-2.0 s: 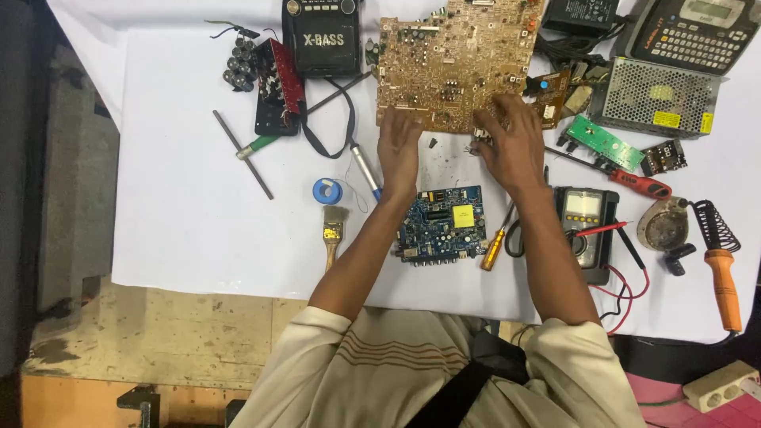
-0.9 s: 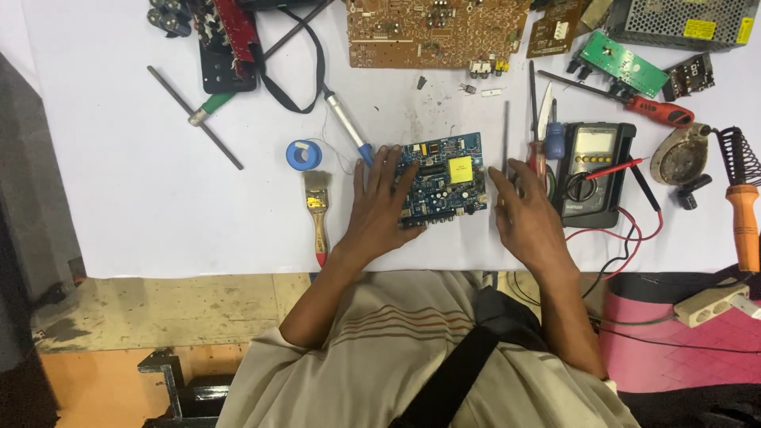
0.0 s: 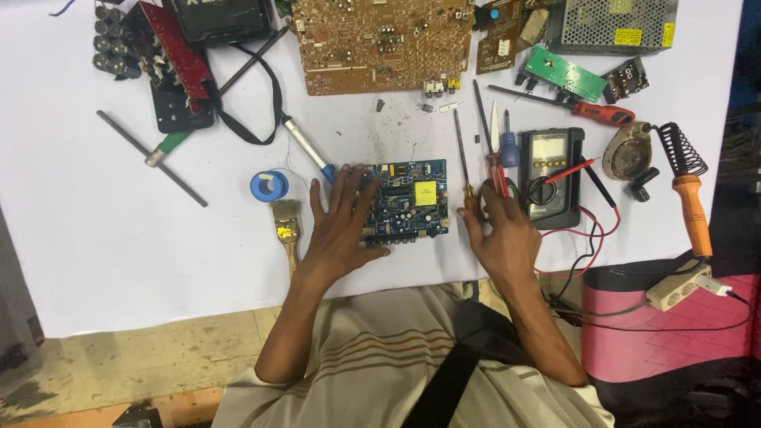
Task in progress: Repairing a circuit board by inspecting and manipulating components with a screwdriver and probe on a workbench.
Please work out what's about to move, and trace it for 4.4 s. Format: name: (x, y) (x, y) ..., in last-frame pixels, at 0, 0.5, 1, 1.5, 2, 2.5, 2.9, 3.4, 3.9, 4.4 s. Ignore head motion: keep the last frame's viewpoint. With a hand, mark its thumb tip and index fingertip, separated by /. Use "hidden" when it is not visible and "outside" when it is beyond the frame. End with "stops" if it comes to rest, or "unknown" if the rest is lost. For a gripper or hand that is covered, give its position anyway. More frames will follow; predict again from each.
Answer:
green and black scissors: (498, 160) (498, 160) (498, 160) (480, 178) (497, 184) (500, 190) (457, 176) (423, 185) (401, 214) (415, 238)
red multimeter probe: (570, 171) (570, 171) (570, 171) (570, 171) (570, 171) (570, 171) (571, 185) (585, 138) (587, 152) (574, 162)
left hand: (385, 251)/(378, 180) (375, 233)/(352, 190) (377, 234)/(358, 194) (364, 235)/(345, 205) (387, 221)/(368, 193) (490, 185)/(523, 169) (461, 172)/(467, 169) (421, 173)/(435, 169) (400, 200)/(408, 196) (407, 225)/(418, 212)
right hand: (459, 209)/(482, 191) (492, 212)/(506, 180) (485, 205)/(498, 179) (474, 208)/(500, 170) (505, 218)/(514, 174) (508, 219)/(514, 184) (535, 214)/(530, 199) (583, 206)/(567, 179) (588, 202)/(591, 170) (417, 267)/(473, 186)

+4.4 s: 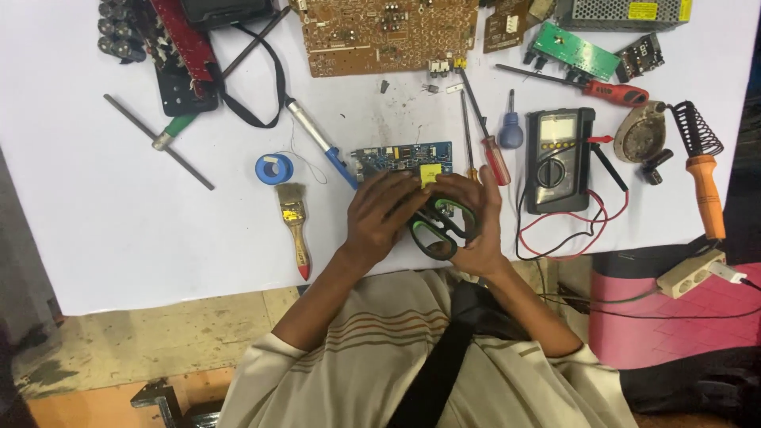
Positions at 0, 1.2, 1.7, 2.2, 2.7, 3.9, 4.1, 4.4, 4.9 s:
green and black scissors: (428, 218) (410, 250) (425, 241) (477, 222) (472, 217) (466, 241) (460, 240) (436, 231) (383, 234)
amber-handled screwdriver: (470, 152) (284, 195) (290, 199) (290, 199) (288, 198) (297, 202) stops
left hand: (420, 205)/(431, 192) (398, 253)/(405, 242) (404, 235)/(423, 229) (410, 248)/(400, 208) (318, 223)/(302, 219) (423, 191)/(421, 177) (425, 229)/(440, 216) (402, 230)/(407, 204) (395, 235)/(384, 200)
right hand: (429, 248)/(488, 165) (405, 211)/(396, 174) (416, 202)/(416, 163) (455, 207)/(462, 166) (452, 208)/(437, 161) (446, 225)/(432, 207) (428, 204)/(416, 199) (405, 208)/(392, 193) (392, 208)/(377, 175)

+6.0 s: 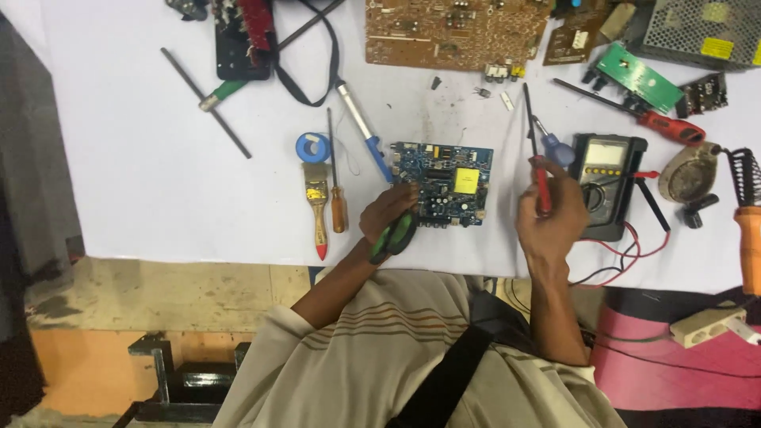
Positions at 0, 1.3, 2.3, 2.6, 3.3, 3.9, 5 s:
blue circuit board: (441, 184) (441, 184) (439, 186) (438, 184) (453, 147) (441, 127) (439, 124)
green and black scissors: (397, 229) (388, 236) (363, 238) (361, 234) (371, 191) (341, 138) (387, 160)
translucent red-handled screwdriver: (536, 157) (485, 208) (456, 224) (436, 236) (449, 209) (444, 195) (508, 144)
left hand: (429, 205)/(417, 194) (418, 216)/(407, 199) (396, 208)/(394, 199) (387, 201)/(385, 188) (403, 164)/(403, 155) (371, 126)/(372, 116) (416, 137)/(417, 126)
right hand: (530, 184)/(540, 168) (464, 206)/(478, 200) (443, 212)/(438, 213) (427, 225)/(422, 212) (447, 191)/(438, 191) (425, 175)/(422, 166) (475, 126)/(467, 125)

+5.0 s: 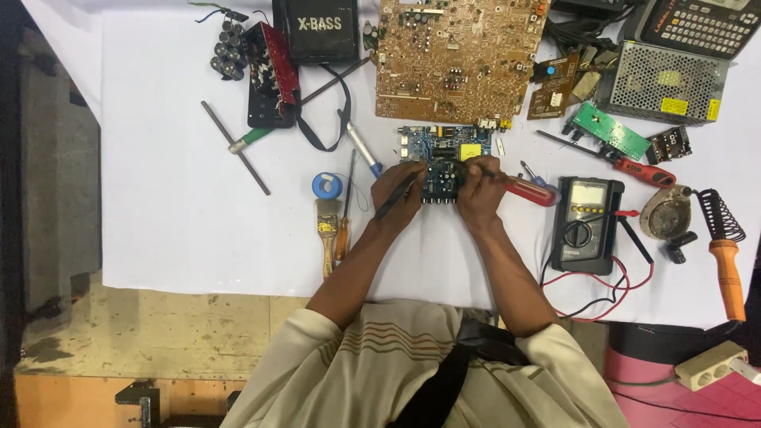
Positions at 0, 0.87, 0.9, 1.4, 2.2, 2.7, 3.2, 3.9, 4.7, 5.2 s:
green and black scissors: (400, 193) (410, 196) (409, 197) (407, 199) (408, 197) (404, 194) (403, 197) (404, 198) (413, 202) (414, 203)
translucent red-handled screwdriver: (505, 182) (494, 181) (497, 180) (494, 175) (503, 172) (523, 140) (500, 165) (496, 154) (486, 149) (490, 154)
left hand: (425, 173)/(426, 163) (430, 175)/(433, 167) (429, 176)/(433, 167) (427, 179)/(432, 170) (430, 177)/(435, 172) (426, 176)/(428, 169) (426, 178)/(429, 170) (426, 178)/(429, 170) (436, 194)/(433, 172) (436, 186)/(435, 173)
right hand: (476, 164)/(468, 164) (466, 164)/(462, 164) (469, 164)/(465, 164) (468, 164)/(462, 170) (476, 166)/(465, 162) (482, 151)/(533, 126) (499, 160)/(525, 141) (501, 152)/(538, 120) (497, 146)/(522, 118) (503, 152)/(528, 123)

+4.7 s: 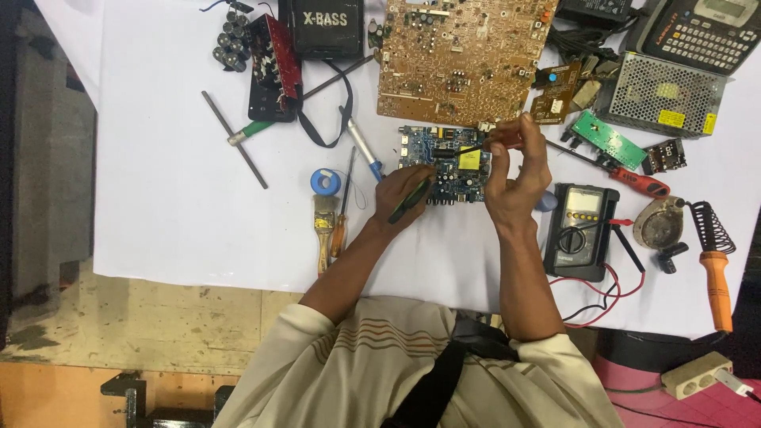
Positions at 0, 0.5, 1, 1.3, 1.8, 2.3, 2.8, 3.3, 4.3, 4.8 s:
left hand: (435, 189)/(433, 167) (435, 181)/(435, 168) (436, 176)/(439, 170) (437, 177)/(439, 169) (438, 182)/(440, 173) (439, 181)/(443, 173) (444, 184)/(446, 171) (443, 183)/(449, 173) (448, 186)/(449, 168) (442, 179)/(445, 174)
right hand: (498, 142)/(525, 114) (504, 148)/(530, 119) (503, 152)/(542, 121) (502, 152)/(540, 122) (490, 150)/(528, 118) (500, 152)/(540, 123) (499, 149)/(535, 117) (508, 151)/(538, 119) (507, 141)/(548, 108) (516, 140)/(546, 111)

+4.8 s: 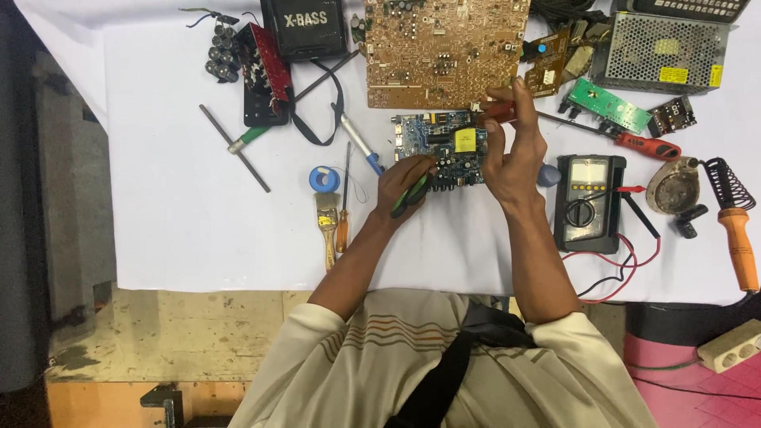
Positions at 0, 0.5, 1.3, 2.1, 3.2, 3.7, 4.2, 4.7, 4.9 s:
green and black scissors: (413, 190) (418, 190) (401, 178) (402, 180) (400, 179) (407, 179) (398, 183) (404, 181) (404, 180)
translucent red-handled screwdriver: (479, 119) (478, 116) (470, 114) (475, 113) (474, 115) (471, 118) (467, 117) stops
left hand: (432, 167)/(434, 162) (437, 171)/(437, 160) (420, 156)/(421, 143) stops
right hand: (497, 119)/(518, 85) (491, 108)/(513, 77) (476, 111)/(511, 66) (479, 108)/(514, 73) (486, 113)/(506, 78) (482, 116)/(504, 79) (477, 117)/(494, 85) (466, 121)/(480, 91) (471, 120)/(483, 91)

